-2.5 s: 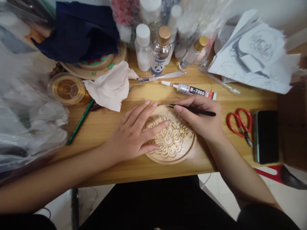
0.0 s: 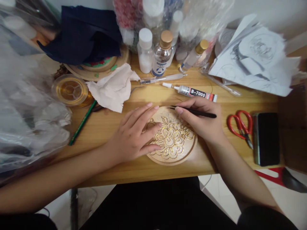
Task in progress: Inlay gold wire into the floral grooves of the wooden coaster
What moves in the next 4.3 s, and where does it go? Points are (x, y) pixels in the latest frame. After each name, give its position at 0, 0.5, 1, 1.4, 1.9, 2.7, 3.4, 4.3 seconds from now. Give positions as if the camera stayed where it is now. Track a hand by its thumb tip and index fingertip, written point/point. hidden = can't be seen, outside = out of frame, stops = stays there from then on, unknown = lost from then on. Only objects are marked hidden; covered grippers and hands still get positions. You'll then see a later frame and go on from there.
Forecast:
black tweezers: (194, 112) (194, 112) (195, 111) (203, 112) (203, 112) (207, 110) (215, 111) (215, 112)
left hand: (160, 146)/(160, 126) (159, 144)/(160, 127) (159, 148)/(167, 126) (158, 141)/(160, 115) (161, 147)/(164, 126) (161, 146)/(166, 128) (171, 120)/(163, 114) (153, 101)/(147, 106)
right hand: (175, 109)/(177, 109) (175, 109)/(178, 110) (176, 108)/(178, 109) (185, 109)/(184, 110) (187, 110)/(184, 110) (189, 108)/(188, 110) (200, 107)/(193, 109) (194, 109)/(191, 111)

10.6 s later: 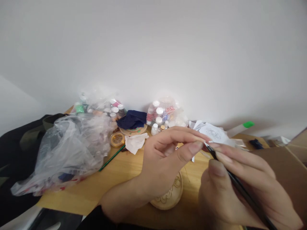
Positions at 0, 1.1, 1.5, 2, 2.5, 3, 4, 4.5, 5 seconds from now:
black tweezers: hidden hidden (233, 182) (233, 183) (225, 177) (227, 177) (228, 177) (229, 177) (230, 177)
left hand: (202, 143)/(210, 143) (207, 137)/(206, 137) (206, 136)/(205, 137) (196, 133)/(196, 132) (192, 131)/(197, 131) (192, 131)/(196, 131) (195, 133)/(198, 131) (194, 132)/(199, 131) (192, 132)/(198, 132)

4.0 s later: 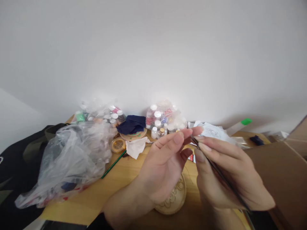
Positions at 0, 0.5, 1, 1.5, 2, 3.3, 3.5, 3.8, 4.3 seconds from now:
black tweezers: (221, 174) (222, 174) (223, 173) (219, 175) (216, 180) (224, 173) (223, 171) (225, 172) (227, 174)
left hand: (187, 134)/(190, 132) (186, 133)/(191, 132) (185, 133)/(190, 133) (180, 129)/(186, 126) (179, 129)/(187, 123) (166, 126)/(202, 127) stops
right hand: (192, 151)/(196, 149) (192, 151)/(197, 149) (196, 150)/(200, 148) (189, 154)/(195, 150) (189, 156)/(186, 153) (196, 149)/(199, 146) (196, 149)/(198, 145) (196, 150)/(200, 146) (197, 149)/(199, 148)

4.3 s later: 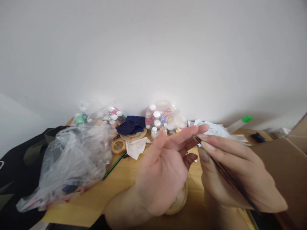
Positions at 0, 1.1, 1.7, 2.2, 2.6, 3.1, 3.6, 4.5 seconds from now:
right hand: (196, 149)/(198, 148) (200, 151)/(200, 147) (197, 150)/(200, 144) (193, 155)/(196, 152) (199, 152)/(199, 148) (195, 151)/(198, 147) (198, 149)/(197, 147) (190, 159)/(195, 153)

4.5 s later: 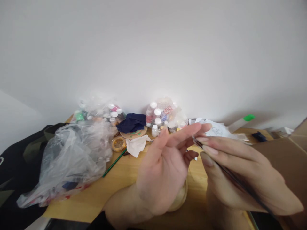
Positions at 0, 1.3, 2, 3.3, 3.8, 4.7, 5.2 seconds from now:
left hand: (166, 124)/(204, 126) (165, 125)/(209, 126) (165, 124)/(208, 126) (166, 124)/(210, 125) (166, 124)/(211, 125) (165, 124)/(208, 125) (167, 124)/(211, 126)
right hand: (193, 157)/(199, 152) (198, 150)/(197, 149) (199, 148)/(196, 148) (203, 149)/(198, 151) (201, 149)/(195, 150) (203, 150)/(199, 147) (200, 150)/(198, 148)

